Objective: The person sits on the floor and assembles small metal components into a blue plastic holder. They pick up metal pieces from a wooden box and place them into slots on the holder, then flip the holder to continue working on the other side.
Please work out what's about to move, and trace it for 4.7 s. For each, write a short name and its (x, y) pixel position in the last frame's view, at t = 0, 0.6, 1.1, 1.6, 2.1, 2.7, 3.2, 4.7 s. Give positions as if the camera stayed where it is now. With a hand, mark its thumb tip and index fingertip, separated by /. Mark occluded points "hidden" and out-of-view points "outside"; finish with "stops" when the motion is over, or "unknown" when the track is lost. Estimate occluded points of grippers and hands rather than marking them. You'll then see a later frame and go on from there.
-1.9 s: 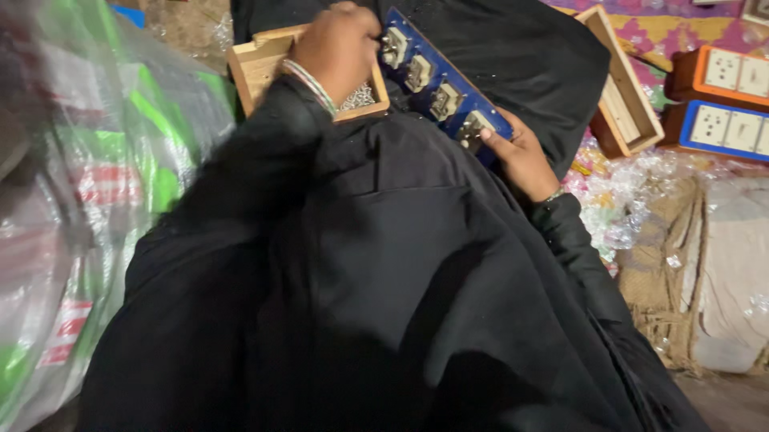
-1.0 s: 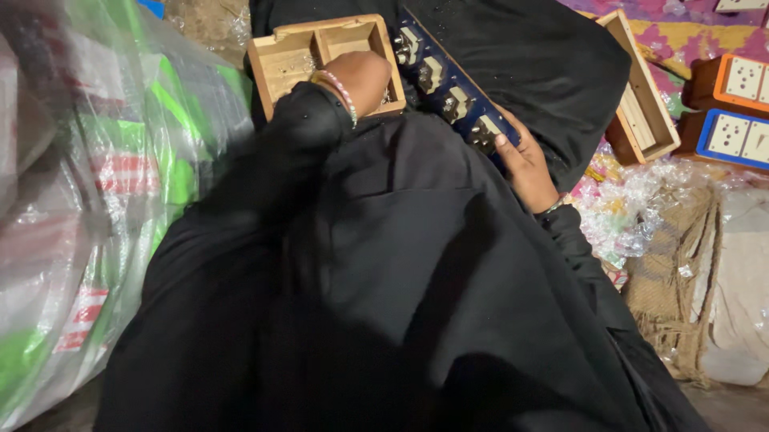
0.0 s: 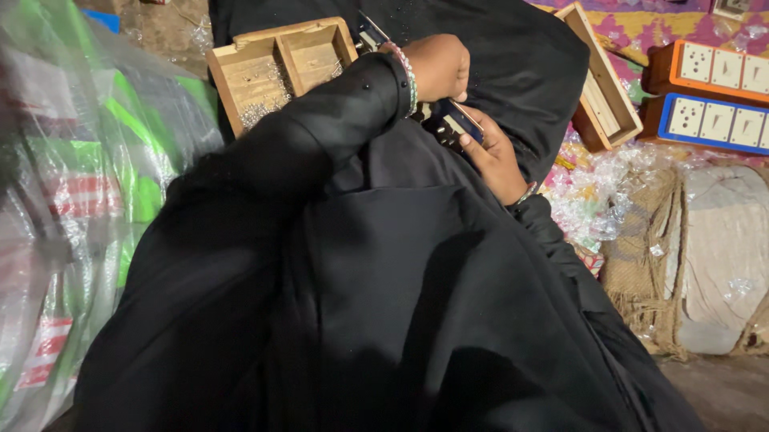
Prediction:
left hand: (457, 95)/(449, 92) (462, 94)/(454, 89) (462, 101)/(439, 99) (455, 89)/(434, 91) (361, 53)/(348, 59) (334, 72)/(327, 74) (326, 86)/(321, 88) (343, 72)/(332, 71)

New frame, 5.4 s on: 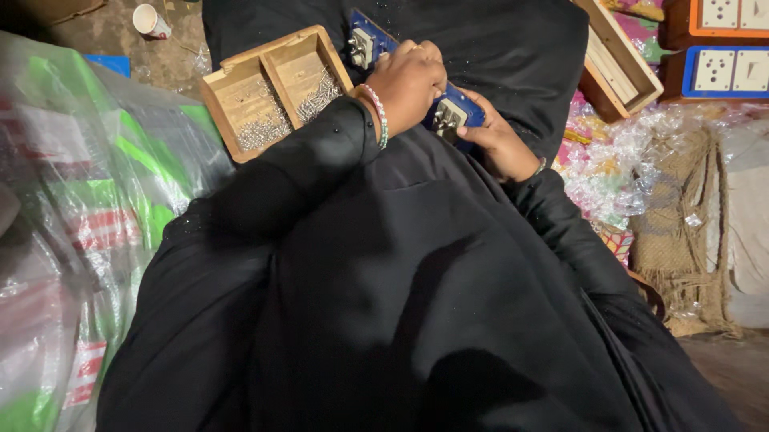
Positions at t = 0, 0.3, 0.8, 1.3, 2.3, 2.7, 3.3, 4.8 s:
left hand: (436, 91)/(436, 93) (436, 89)/(437, 93) (438, 88)/(434, 91) (434, 98)/(436, 95) (428, 99)/(440, 101) (425, 101)/(438, 97) (433, 107)/(443, 106) (422, 93)/(429, 97)

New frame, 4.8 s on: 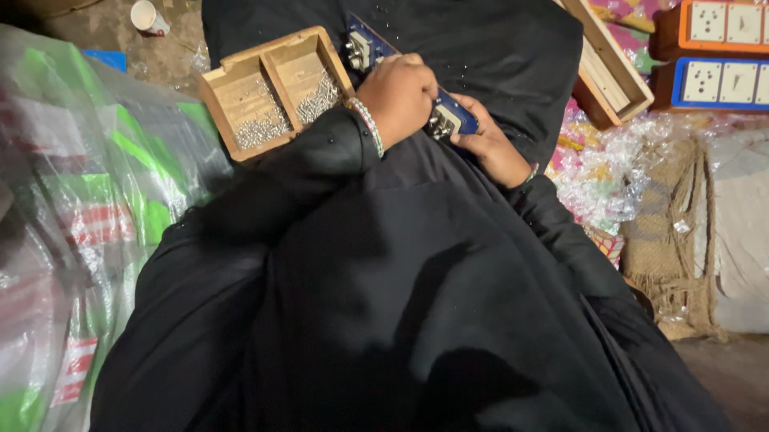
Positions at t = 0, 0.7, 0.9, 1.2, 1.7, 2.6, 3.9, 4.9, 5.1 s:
left hand: (423, 97)/(430, 101) (423, 100)/(430, 103) (423, 101)/(432, 102) (434, 104)/(425, 104) (434, 104)/(422, 110) (433, 101)/(423, 105) (413, 102)/(409, 102) (424, 102)/(423, 105) (424, 105)/(421, 108)
right hand: (452, 139)/(446, 98) (451, 139)/(446, 99) (450, 138)/(445, 98) (450, 141)/(442, 101) (450, 141)/(442, 101) (448, 143)/(440, 102) (472, 104)/(460, 80) (475, 102)/(455, 89) (472, 105)/(451, 93)

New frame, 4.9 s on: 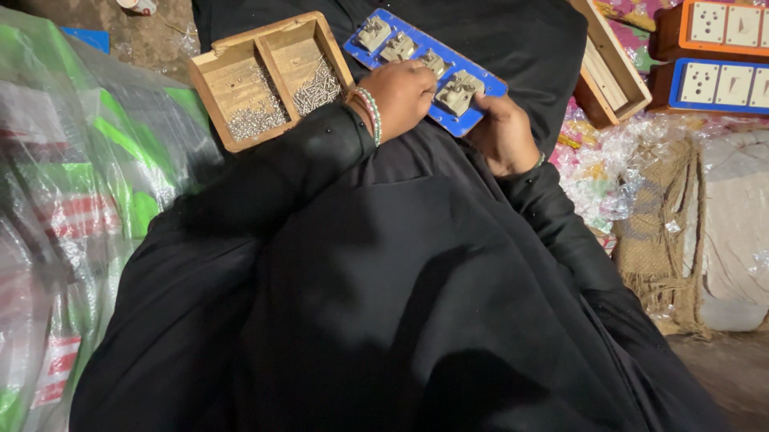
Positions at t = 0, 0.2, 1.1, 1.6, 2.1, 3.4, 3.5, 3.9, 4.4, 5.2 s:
left hand: (427, 91)/(425, 94) (427, 93)/(424, 97) (427, 112)/(425, 106) (430, 100)/(423, 97) (427, 98)/(422, 90) (426, 100)/(422, 89) (429, 109)/(422, 98) (428, 106)/(425, 98) (426, 98)/(424, 87) (425, 99)/(430, 93)
right hand: (480, 93)/(460, 78) (477, 96)/(455, 82) (480, 104)/(455, 90) (479, 110)/(458, 94) (479, 112)/(461, 94) stops

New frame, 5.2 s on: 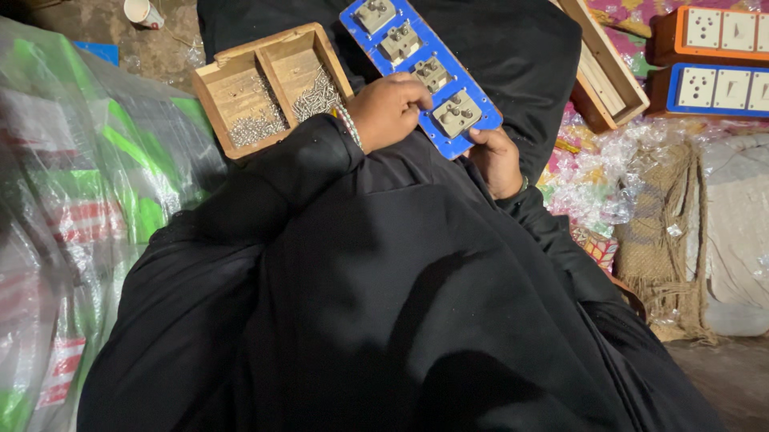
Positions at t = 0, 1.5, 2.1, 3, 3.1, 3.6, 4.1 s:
blue plastic switch plate: (421, 70) (418, 70) (415, 74) (414, 89) stops
left hand: (422, 110)/(427, 104) (420, 102)/(422, 96) (425, 113)/(427, 111) (295, 97)/(293, 90) (279, 76)/(279, 65) (273, 110)/(267, 106) (274, 123)/(261, 112)
right hand: (473, 126)/(457, 103) (477, 130)/(457, 109) (476, 129)/(455, 109) (461, 135)/(447, 107) (458, 134)/(447, 105) (456, 132)/(449, 94) (452, 137)/(445, 99)

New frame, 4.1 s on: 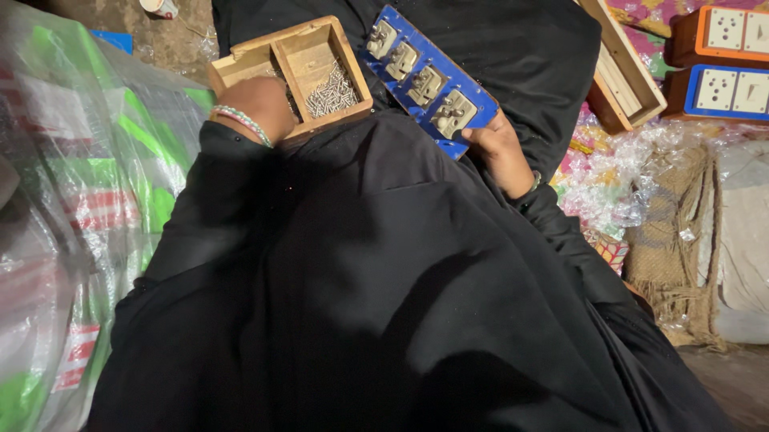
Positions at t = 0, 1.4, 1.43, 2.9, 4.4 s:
left hand: (286, 118)/(274, 106) (441, 83)/(442, 80) (442, 82)/(442, 80) (440, 83)/(438, 80) (384, 56)/(396, 55)

